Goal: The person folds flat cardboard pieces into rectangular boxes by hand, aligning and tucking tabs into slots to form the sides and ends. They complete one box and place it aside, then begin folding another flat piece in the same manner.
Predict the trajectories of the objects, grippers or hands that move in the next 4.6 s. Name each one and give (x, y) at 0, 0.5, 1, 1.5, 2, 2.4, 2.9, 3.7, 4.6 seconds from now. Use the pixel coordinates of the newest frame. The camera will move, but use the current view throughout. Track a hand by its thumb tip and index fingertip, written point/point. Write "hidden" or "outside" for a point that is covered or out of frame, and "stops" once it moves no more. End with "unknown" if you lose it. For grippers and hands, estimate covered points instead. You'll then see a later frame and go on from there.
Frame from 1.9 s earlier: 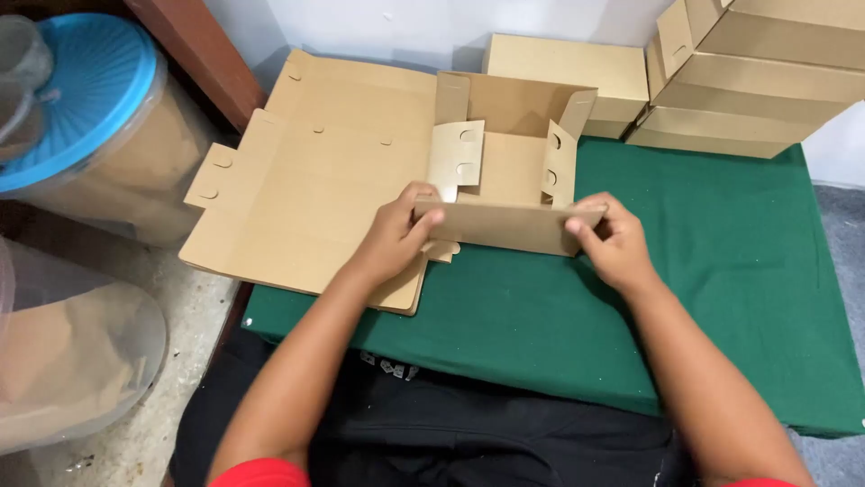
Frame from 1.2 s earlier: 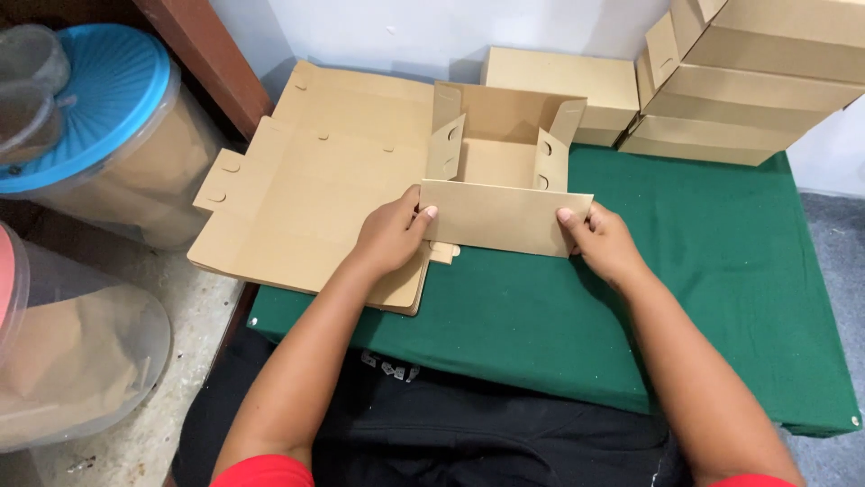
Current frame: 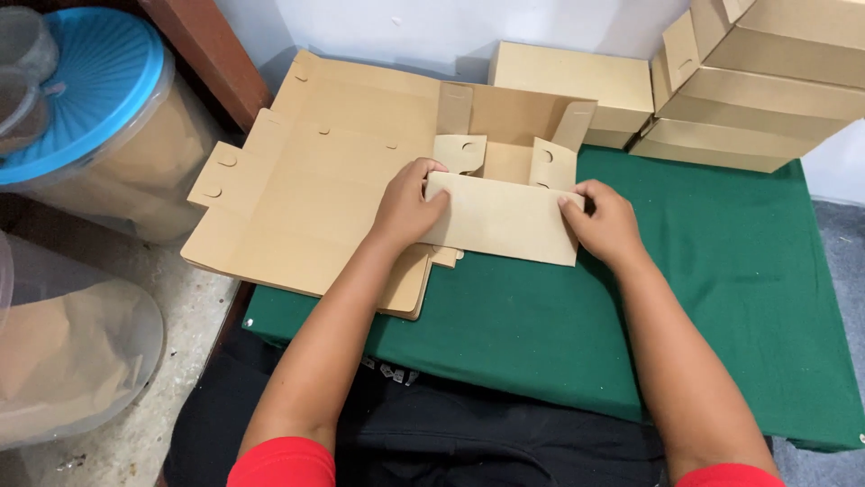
brown cardboard folding box: (508, 174) (508, 177) (509, 183) (510, 186) (510, 192) (510, 190) (515, 181) (524, 181) (510, 165)
left hand: (446, 194)/(444, 173) (450, 183)/(441, 180) (456, 200)/(443, 172) (470, 203)/(450, 168) (469, 209)/(438, 169) (459, 200)/(433, 167) (456, 199)/(433, 190) (437, 187)/(446, 196) (421, 147)/(434, 161)
right hand: (564, 203)/(570, 196) (564, 203)/(563, 195) (553, 215)/(570, 195) (557, 212)/(571, 175) (540, 220)/(567, 179) (540, 222)/(575, 179) (566, 207)/(574, 205) (592, 188)/(579, 189) (606, 196)/(620, 153)

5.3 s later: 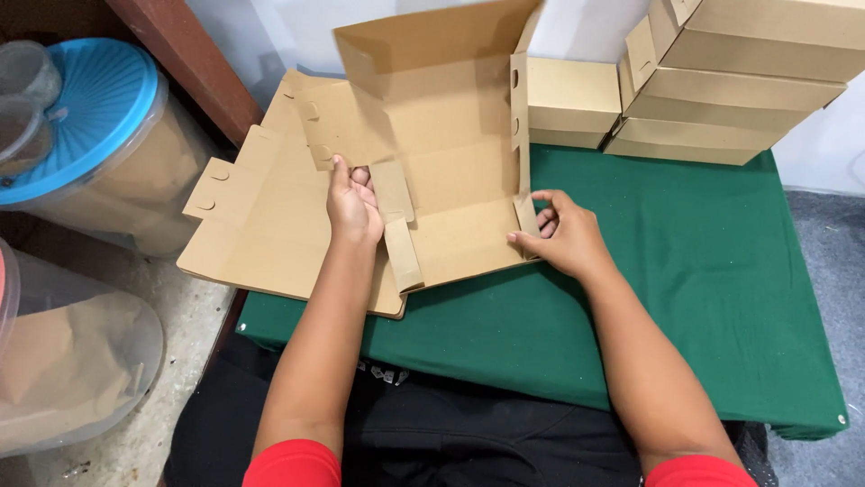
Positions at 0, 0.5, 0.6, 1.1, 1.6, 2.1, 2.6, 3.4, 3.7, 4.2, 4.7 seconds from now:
brown cardboard folding box: (443, 152) (455, 159) (454, 159) (451, 214) (453, 178) (458, 131) (460, 143) (450, 159) (448, 157) (438, 152) (422, 144)
left hand: (335, 155)/(358, 146) (364, 161)/(371, 155) (388, 182)/(374, 171) (381, 215)/(388, 178) (247, 168)/(304, 136) (367, 191)/(338, 140) (496, 191)/(487, 145) (536, 199)/(505, 164) (505, 168)/(500, 163) (499, 179)/(496, 173) (479, 172)/(482, 161)
right hand: (516, 241)/(535, 199) (569, 186)/(558, 179) (576, 184)/(566, 176) (602, 170)/(585, 155) (575, 188)/(584, 179) (559, 188)/(579, 171) (556, 190)/(568, 177) (536, 208)/(545, 167) (554, 194)/(571, 191) (541, 198)/(542, 200) (532, 183)/(536, 186)

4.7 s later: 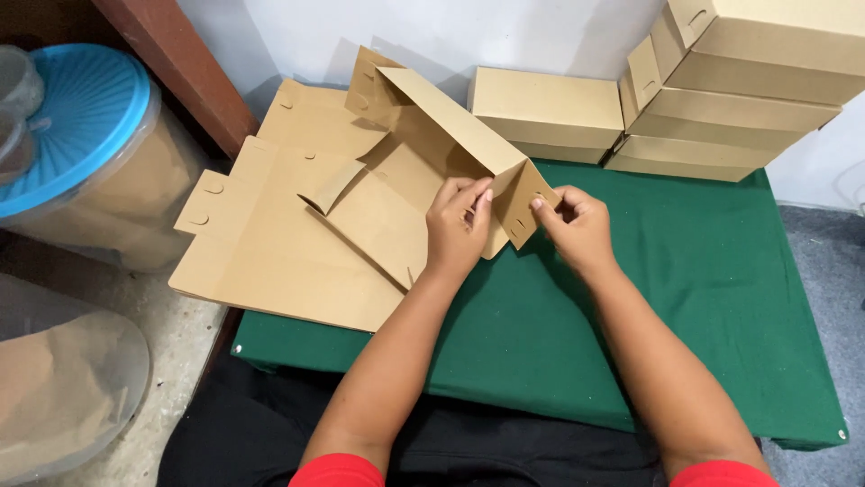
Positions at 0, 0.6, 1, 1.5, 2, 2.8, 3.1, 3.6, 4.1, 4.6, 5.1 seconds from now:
brown cardboard folding box: (426, 162) (408, 156) (412, 157) (419, 156) (424, 159) (428, 157) (439, 156) stops
left hand: (485, 192)/(489, 181) (472, 193)/(471, 188) (475, 200)/(474, 197) (484, 201)/(487, 194) (489, 213)/(505, 195) (503, 246)/(501, 191) (493, 244)/(492, 223) (465, 207)/(464, 205) (470, 210)/(468, 205) (476, 217)/(475, 214) (480, 215)/(482, 208)
right hand: (537, 202)/(541, 205) (497, 209)/(501, 214) (489, 213)/(492, 220) (495, 207)/(501, 209) (509, 197)/(513, 196) (510, 208)/(527, 224) (535, 202)/(542, 213) (525, 202)/(537, 209) (500, 224)/(503, 220) (491, 227)/(493, 220) (495, 223)/(494, 215)

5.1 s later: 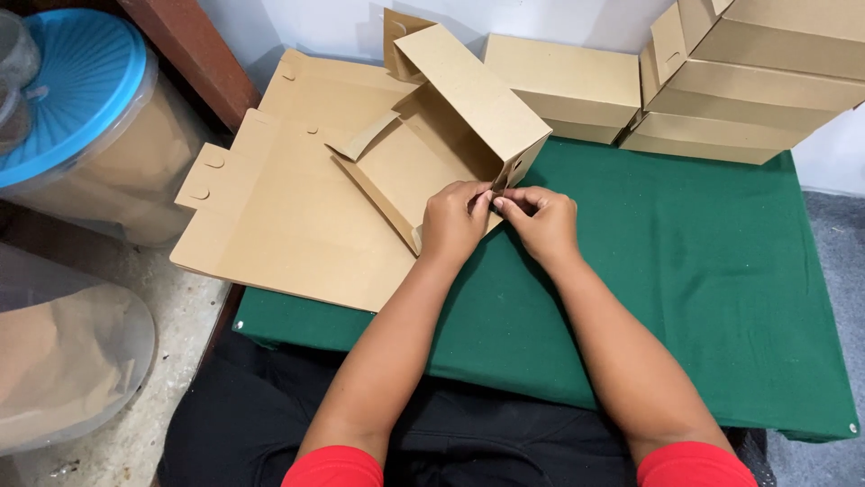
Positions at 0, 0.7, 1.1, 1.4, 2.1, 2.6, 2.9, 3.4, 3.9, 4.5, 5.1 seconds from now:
brown cardboard folding box: (443, 130) (447, 131) (448, 133) (451, 133) (449, 133) (481, 55) (467, 168) (461, 169) (470, 139) (469, 167) (461, 186)
left hand: (487, 194)/(489, 187) (488, 194)/(493, 187) (491, 195)/(499, 191) (501, 205)/(504, 201) (480, 142)/(468, 113) (452, 182)/(493, 161) (441, 182)/(465, 169) (484, 176)/(459, 173) (449, 194)/(444, 130) (450, 226)/(454, 151) (441, 138)/(438, 146)
right hand: (502, 203)/(501, 195) (504, 203)/(509, 198) (504, 201)/(505, 198) (531, 179)/(568, 135) (497, 209)/(529, 147) (667, 163)/(659, 103) (603, 148)/(597, 132) (529, 189)/(552, 140) (562, 163)/(560, 179) (515, 208)/(539, 160) (526, 206)/(557, 137)

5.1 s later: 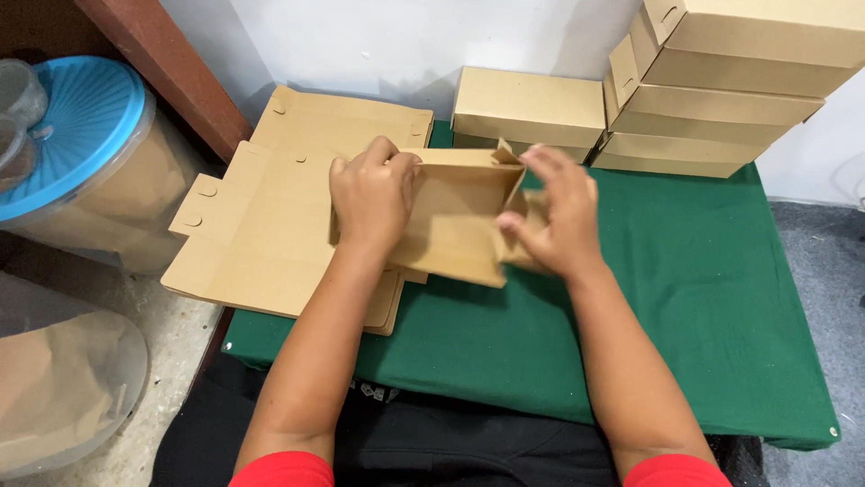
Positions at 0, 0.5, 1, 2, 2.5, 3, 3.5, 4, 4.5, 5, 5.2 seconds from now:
brown cardboard folding box: (435, 206) (440, 147) (441, 151) (418, 135) (416, 125) (419, 127) (419, 126) (418, 124) (422, 131) (422, 131) (414, 134)
left hand: (416, 163)/(414, 170) (400, 139)/(403, 122) (504, 220)/(492, 215) (481, 216)/(480, 203) (478, 218)/(474, 205) (480, 217)/(479, 212) (482, 215)/(480, 209) (484, 215)/(481, 207) (479, 217)/(478, 199) (478, 219)/(478, 202) (470, 216)/(470, 201)
right hand: (494, 223)/(520, 158) (555, 176)/(559, 198) (534, 193)/(541, 208) (504, 214)/(505, 218) (498, 215)/(504, 219) (495, 215)/(499, 218) (496, 210)/(500, 212) (496, 206)/(499, 212) (498, 213)/(503, 216) (497, 212)/(501, 217) (490, 216)/(495, 220)

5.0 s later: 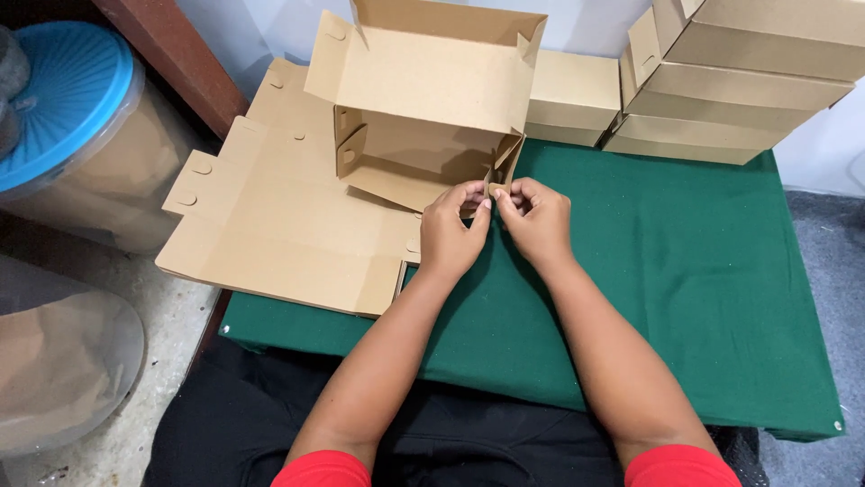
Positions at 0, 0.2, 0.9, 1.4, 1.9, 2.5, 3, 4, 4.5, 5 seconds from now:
brown cardboard folding box: (427, 108) (419, 111) (421, 115) (423, 115) (421, 115) (416, 111) (437, 116) (449, 120) (445, 116) (417, 135)
left hand: (485, 203)/(485, 185) (477, 200)/(477, 184) (478, 203)/(477, 190) (481, 204)/(484, 190) (480, 205)/(486, 186) (478, 198)/(478, 178) (495, 204)/(498, 187) (490, 178)/(489, 174) (488, 184)/(486, 182) (503, 209)/(491, 189)
right hand: (504, 196)/(508, 201) (497, 200)/(501, 204) (498, 199)/(505, 205) (498, 199)/(508, 206) (493, 201)/(502, 208) (499, 194)/(494, 197) (510, 181)/(523, 169) (514, 186)/(519, 200) (508, 185)/(516, 200) (509, 178)/(514, 164)

